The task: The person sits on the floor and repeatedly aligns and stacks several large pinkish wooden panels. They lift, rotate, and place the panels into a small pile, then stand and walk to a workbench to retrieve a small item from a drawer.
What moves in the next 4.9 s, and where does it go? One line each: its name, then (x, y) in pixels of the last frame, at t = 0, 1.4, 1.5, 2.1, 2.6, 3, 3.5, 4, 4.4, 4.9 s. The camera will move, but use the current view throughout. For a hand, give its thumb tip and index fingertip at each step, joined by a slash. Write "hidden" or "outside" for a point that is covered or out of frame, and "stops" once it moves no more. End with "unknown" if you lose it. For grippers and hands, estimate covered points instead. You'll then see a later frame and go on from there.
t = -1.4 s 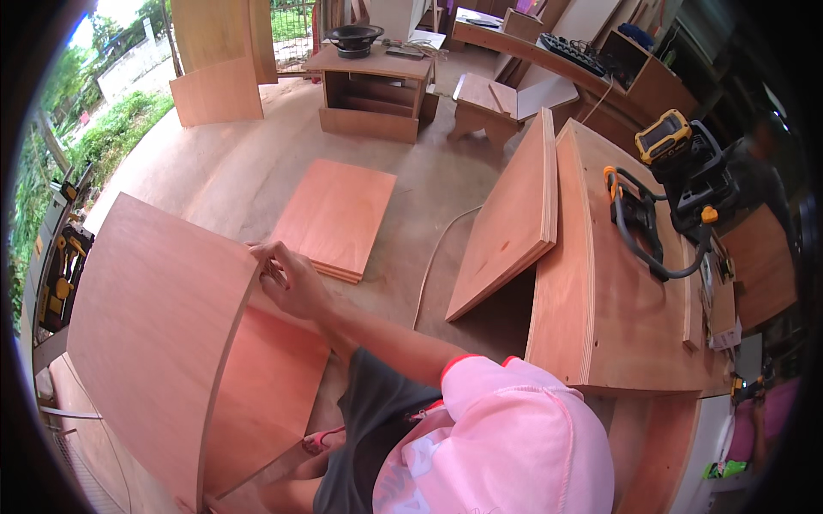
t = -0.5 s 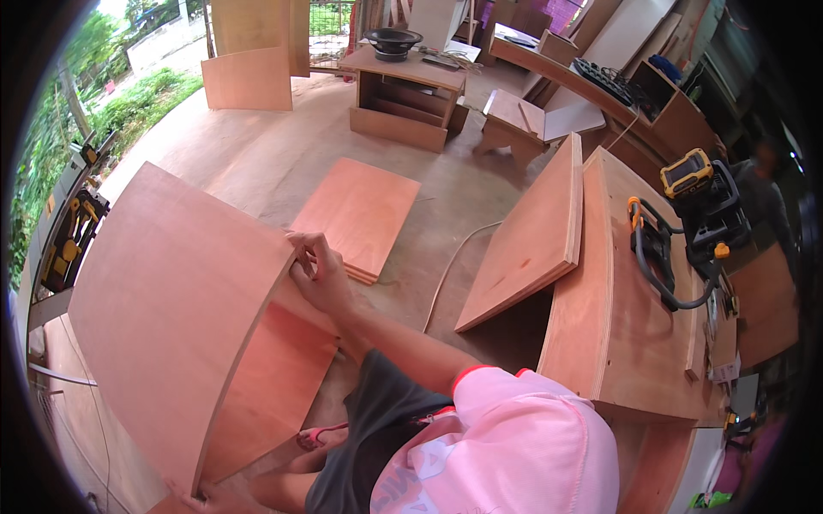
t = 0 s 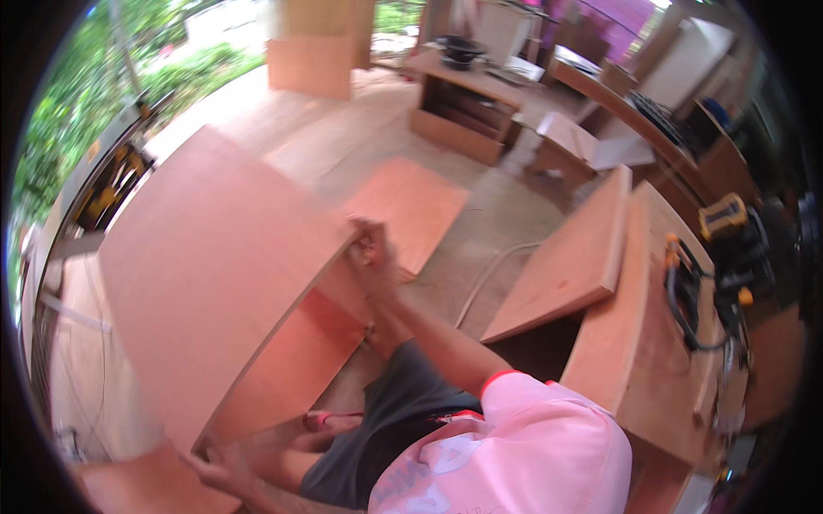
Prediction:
large pinkish plywood panel: (219, 276) (182, 296) (182, 296) (190, 277) (206, 284) (213, 284) (209, 284) (199, 282) (182, 292) (186, 289)
left hand: (201, 433)/(170, 433) (200, 427)/(175, 423) (200, 423)/(176, 417) (198, 404)/(159, 388) (200, 424)/(158, 399) (199, 422)/(160, 402) (187, 422)/(154, 405) (186, 421)/(152, 404) (190, 428)/(152, 411) (217, 414)/(154, 396)
right hand: (352, 244)/(357, 220) (377, 209)/(376, 191) (367, 213)/(370, 190) (361, 210)/(355, 182) (347, 229)/(349, 196) (342, 251)/(342, 201) (335, 239)/(333, 206) (339, 235)/(331, 207) (324, 246)/(325, 214) (326, 209)/(324, 202)

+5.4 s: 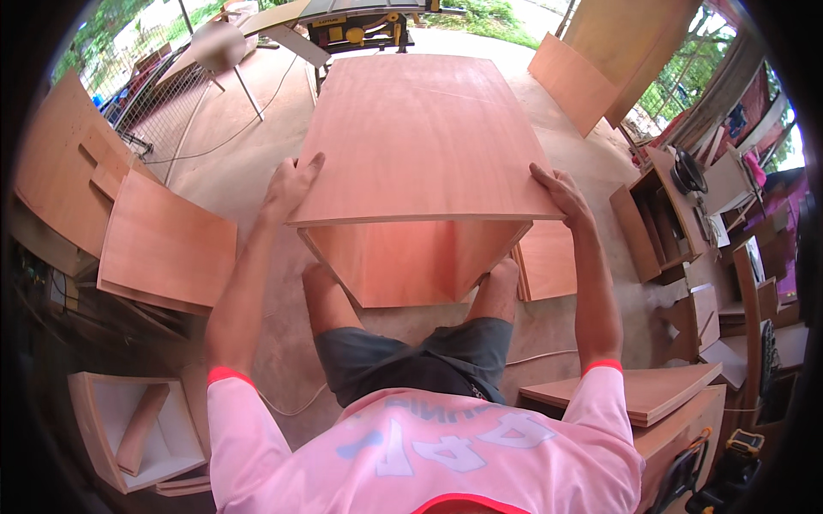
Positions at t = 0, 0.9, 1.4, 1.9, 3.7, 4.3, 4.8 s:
large pinkish plywood panel: (418, 139) (451, 127) (449, 164) (504, 278) (559, 254) stops
pinkish plywood side panel: (486, 251) (486, 251) (486, 251) (486, 251) (411, 176) (419, 197) (434, 194)
pinkish plywood side panel: (337, 257) (337, 257) (337, 257) (337, 257) (354, 194) (355, 195) (333, 201)
left hand: (322, 151)/(303, 166) (334, 125)/(321, 136) (402, 145)/(390, 120) (496, 217)/(481, 212) (400, 161)/(384, 172) (403, 158)/(389, 173) (330, 182)/(329, 197)
right hand: (532, 164)/(528, 180) (584, 173)/(575, 178) (537, 270)/(523, 271) (519, 350)/(506, 355) (396, 201)/(413, 188) (404, 197)/(425, 175) (429, 222)/(445, 198)

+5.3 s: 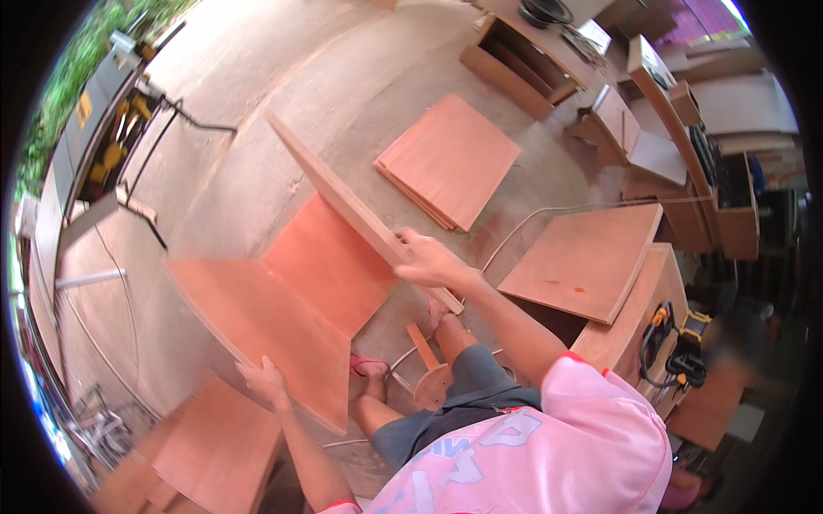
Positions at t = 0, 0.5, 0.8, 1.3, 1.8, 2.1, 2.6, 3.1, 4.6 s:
pinkish plywood side panel: (360, 218) (358, 189) (357, 188) (353, 185) (473, 184) (561, 219) (584, 262) (581, 253) (605, 252)
pinkish plywood side panel: (267, 328) (276, 324) (272, 332) (249, 300) (260, 270) (270, 248) (292, 203) (413, 148) (573, 233)
left hand: (261, 359)/(235, 360) (251, 359)/(226, 363) (247, 359)/(223, 368) (293, 274)/(270, 263) (320, 235)/(307, 217) (336, 226)/(324, 208) (366, 218)/(350, 202) (385, 193)/(368, 180) (592, 221)/(584, 222)
right hand: (404, 267)/(402, 236) (386, 216)/(386, 212) (388, 219)/(388, 216) (383, 217)/(385, 214) (513, 228)/(513, 223) (590, 255)/(589, 258) (602, 269)/(600, 275) (586, 264)/(587, 269) (596, 279)/(611, 273)

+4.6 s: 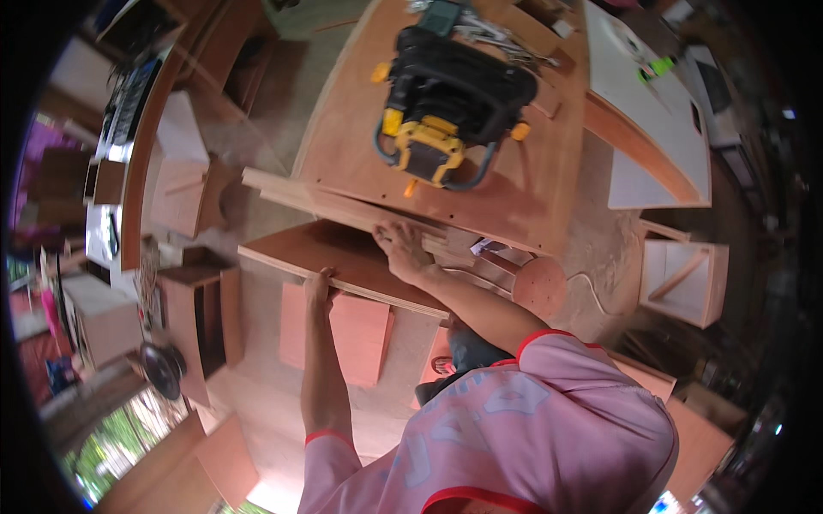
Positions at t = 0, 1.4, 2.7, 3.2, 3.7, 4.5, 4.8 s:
pinkish plywood side panel: (345, 213) (359, 206) hidden hidden hidden hidden hidden
pinkish plywood side panel: (350, 263) (380, 236) hidden hidden hidden hidden hidden
left hand: (330, 267)/(334, 268) (388, 286)/(370, 282) (591, 268)/(580, 262) (712, 224)/(704, 220) (679, 166)/(675, 167) (716, 173)/(711, 172) (720, 179)/(715, 178)
right hand: (393, 252)/(376, 229) (490, 438)/(484, 438) (768, 373)/(766, 370) (691, 308)/(687, 309) (709, 254)/(707, 266) (705, 265)/(698, 267) (723, 275)/(719, 279)

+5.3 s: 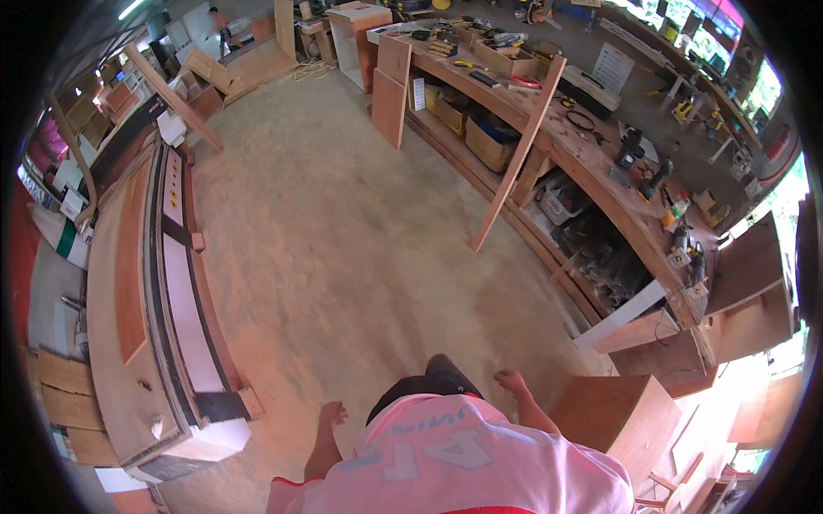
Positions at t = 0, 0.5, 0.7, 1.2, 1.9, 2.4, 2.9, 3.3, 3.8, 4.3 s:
left hand: (342, 403)/(344, 405) (328, 296)/(330, 299) (326, 295)/(324, 299) (306, 163)/(306, 167) (330, 158)/(329, 164) (306, 106)/(306, 112) (316, 89)/(315, 95) (311, 97)/(310, 102) (374, 29)/(376, 32) (393, 46)/(408, 40)
right hand: (494, 375)/(496, 377) (472, 273)/(475, 280) (438, 185)/(443, 191) (431, 196)/(431, 203) (425, 84)/(427, 89) (388, 41)/(390, 42) (390, 46)/(397, 37) (402, 46)/(403, 40) (420, 33)/(425, 35) (409, 25)/(412, 29)

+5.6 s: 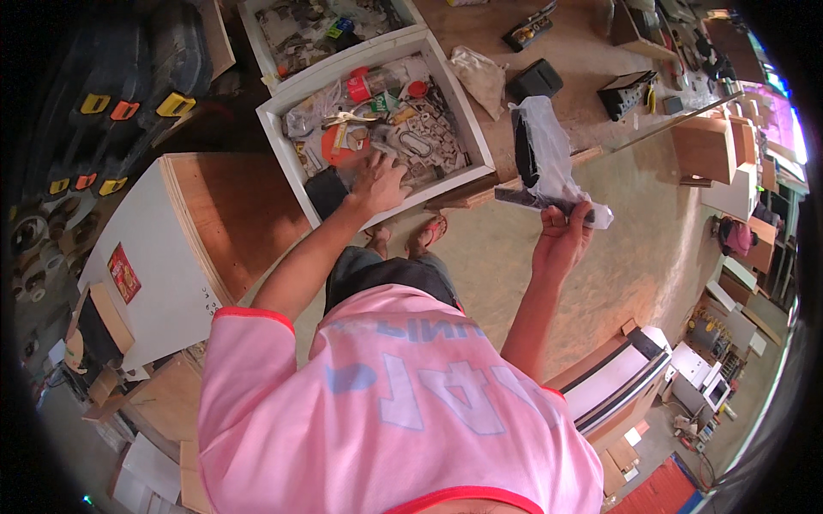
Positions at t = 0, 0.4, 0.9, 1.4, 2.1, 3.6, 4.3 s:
plastic bag with long dark hardware: (545, 161) (532, 157) (408, 136) (408, 139) (408, 139) hidden hidden
left hand: (403, 194)/(402, 168) (365, 129)/(362, 121) (330, 167)/(325, 154) (306, 155)/(289, 139) (294, 152)/(280, 145) (610, 193)/(607, 184) (591, 186)/(582, 186)
right hand: (588, 207)/(581, 200) (576, 201)/(568, 195) (452, 151)/(446, 152) (479, 106)/(492, 107) (466, 101)/(477, 104) (526, 306)/(521, 307) (655, 300)/(652, 299)

